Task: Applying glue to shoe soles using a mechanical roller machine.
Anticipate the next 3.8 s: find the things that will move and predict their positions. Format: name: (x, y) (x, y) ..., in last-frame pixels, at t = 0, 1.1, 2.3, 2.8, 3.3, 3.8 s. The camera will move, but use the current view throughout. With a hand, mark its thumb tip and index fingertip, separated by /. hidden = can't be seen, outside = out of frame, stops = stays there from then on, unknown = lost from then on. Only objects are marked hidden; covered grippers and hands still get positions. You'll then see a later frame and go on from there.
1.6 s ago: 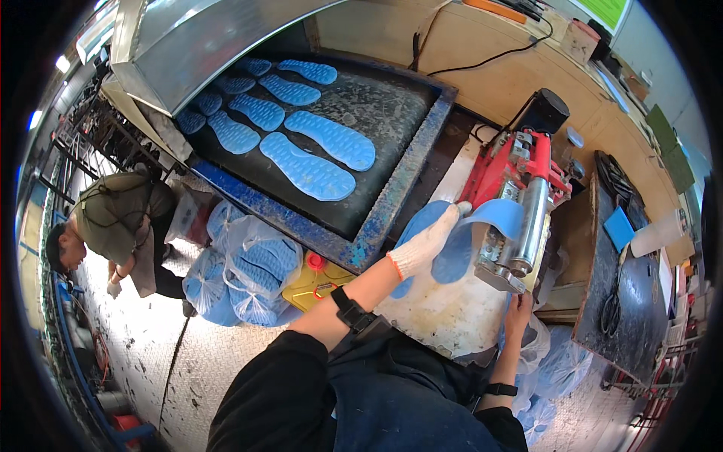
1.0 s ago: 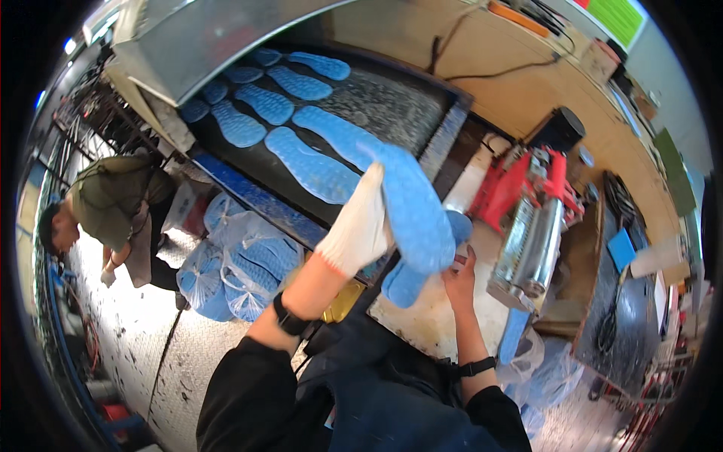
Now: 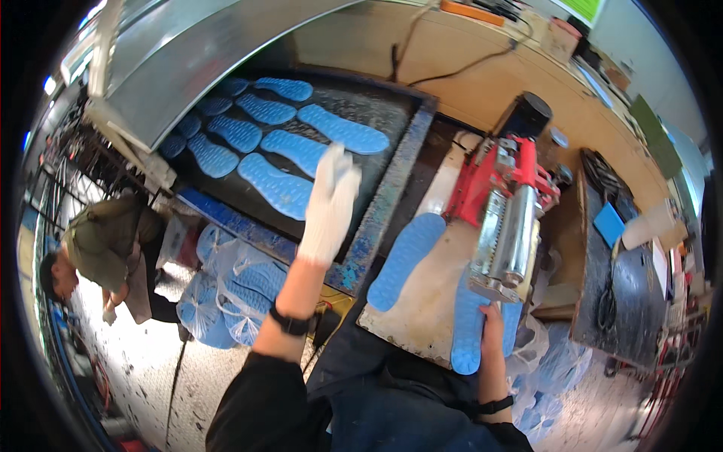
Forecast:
blue shoe sole: (470, 319) (533, 233) (350, 96) (345, 99) stops
blue shoe sole: (512, 322) (512, 322) hidden hidden (518, 316) (541, 247)
left hand: (350, 174)/(339, 152) (483, 165)/(491, 164) (332, 84)/(355, 89) (370, 213)/(386, 211) (349, 258)/(368, 252) (473, 208)/(476, 182)
right hand: (481, 306)/(479, 290) (537, 269)/(544, 251) (498, 304)/(518, 293) (511, 299)/(531, 289) (523, 305)/(526, 297) (548, 273)/(548, 252)

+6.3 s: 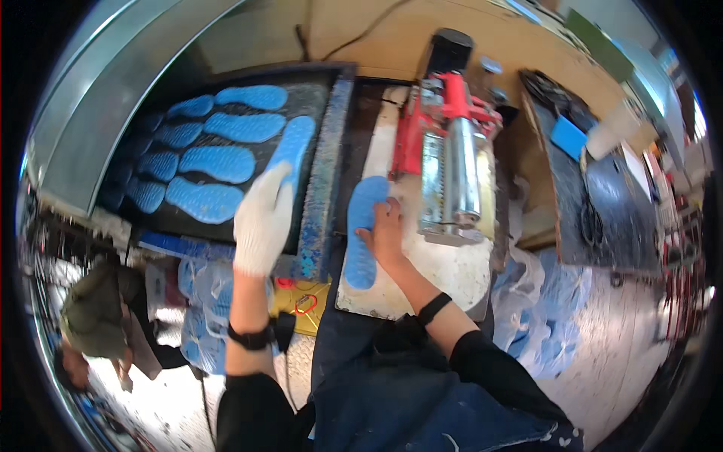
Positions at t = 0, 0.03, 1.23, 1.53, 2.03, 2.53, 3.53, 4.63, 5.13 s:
blue shoe sole: (288, 158) (285, 160) (264, 171) stops
blue shoe sole: (364, 231) (365, 230) (463, 307) (391, 214) (429, 184) (406, 166) (395, 136) (413, 134) (347, 245)
left hand: (288, 185)/(286, 170) (292, 197)/(292, 179) (410, 295)/(414, 247) (363, 189)/(364, 150) (401, 192)/(426, 174) (409, 162)/(405, 137) (390, 135)/(384, 125) (416, 153)/(406, 131) (343, 237)/(347, 186)
right hand: (360, 231)/(373, 205) (359, 229)/(377, 199) (460, 298)/(446, 272) (497, 280)/(488, 251) (523, 266)/(513, 251) (520, 270)/(510, 259) (509, 265)/(499, 253) (508, 269)/(497, 259) (473, 280)/(457, 268)

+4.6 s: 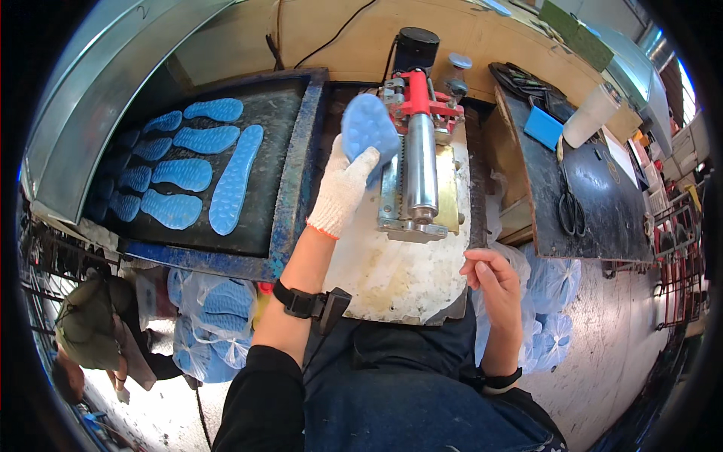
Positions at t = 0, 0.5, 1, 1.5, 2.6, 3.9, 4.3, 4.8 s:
blue shoe sole: (371, 133) (319, 238) (350, 287) (381, 268) (410, 166) (272, 140) (256, 138) (256, 138)
left hand: (375, 152)/(366, 131) (297, 238)/(302, 188) (318, 291)/(326, 224) (339, 307)/(354, 255) (388, 126)/(393, 100) (252, 100)/(263, 117) (258, 174)/(265, 188) (260, 233)/(263, 226)
right hand: (479, 264)/(466, 254) (441, 277)/(423, 265) (378, 299)/(345, 276) (376, 305)/(350, 279) (500, 190)/(506, 163) (439, 241)/(439, 240) (434, 242)/(434, 244) (440, 142)/(441, 135)

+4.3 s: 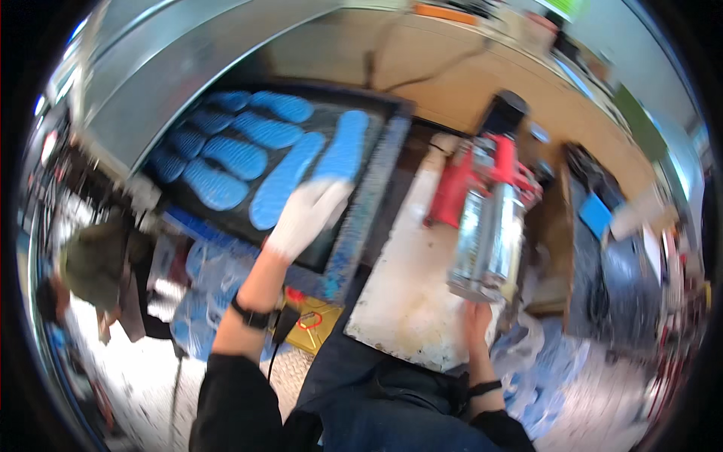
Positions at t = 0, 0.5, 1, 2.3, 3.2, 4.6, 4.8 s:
left hand: (340, 191)/(340, 206) (320, 246)/(323, 240) (321, 251)/(322, 243) (351, 247)/(344, 232) (282, 385)/(265, 368) (344, 230)/(338, 233) (347, 230)/(340, 235)
right hand: (470, 297)/(469, 299) (501, 205)/(503, 198) (487, 176)/(483, 171) (511, 262)/(505, 257) outside (473, 295)/(467, 298) (473, 296)/(468, 298)

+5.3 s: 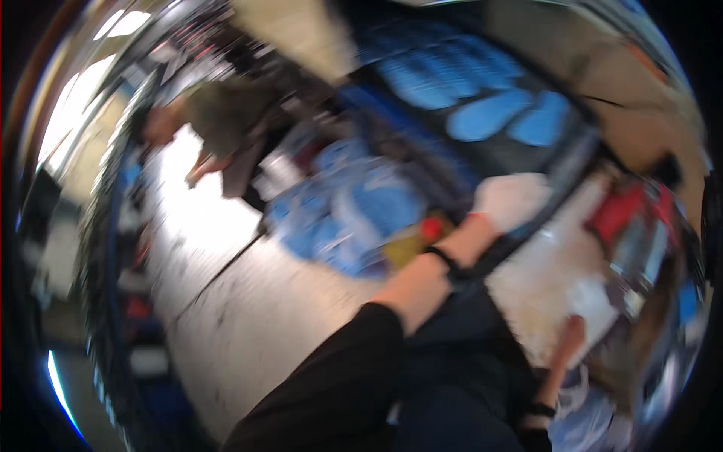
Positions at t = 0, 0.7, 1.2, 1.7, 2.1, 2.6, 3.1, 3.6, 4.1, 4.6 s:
left hand: (538, 196)/(530, 195) (527, 187)/(529, 177) (525, 192)/(524, 183) (599, 249)/(610, 232) (625, 400)/(630, 396) (624, 377)/(620, 387) (619, 405)/(627, 401) (632, 361)/(624, 375) (624, 365)/(619, 368) (579, 397)/(606, 375)
right hand: (569, 319)/(568, 321) (688, 334)/(688, 331) (680, 299)/(678, 302) unknown

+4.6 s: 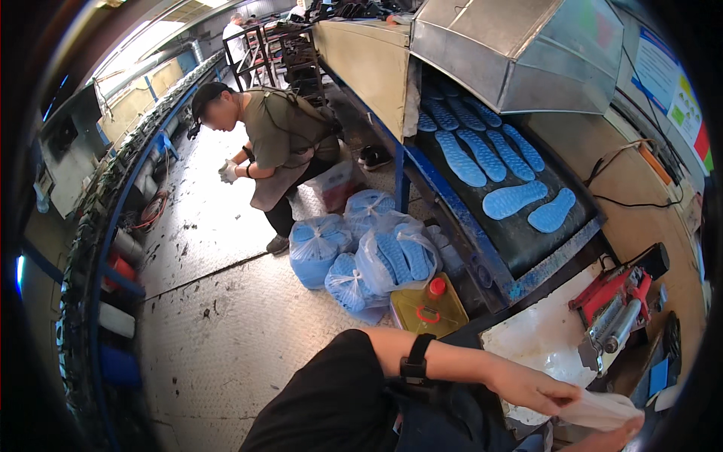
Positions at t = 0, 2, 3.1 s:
left hand: (554, 418)/(577, 407) (512, 269)/(518, 263) (510, 264)/(515, 261)

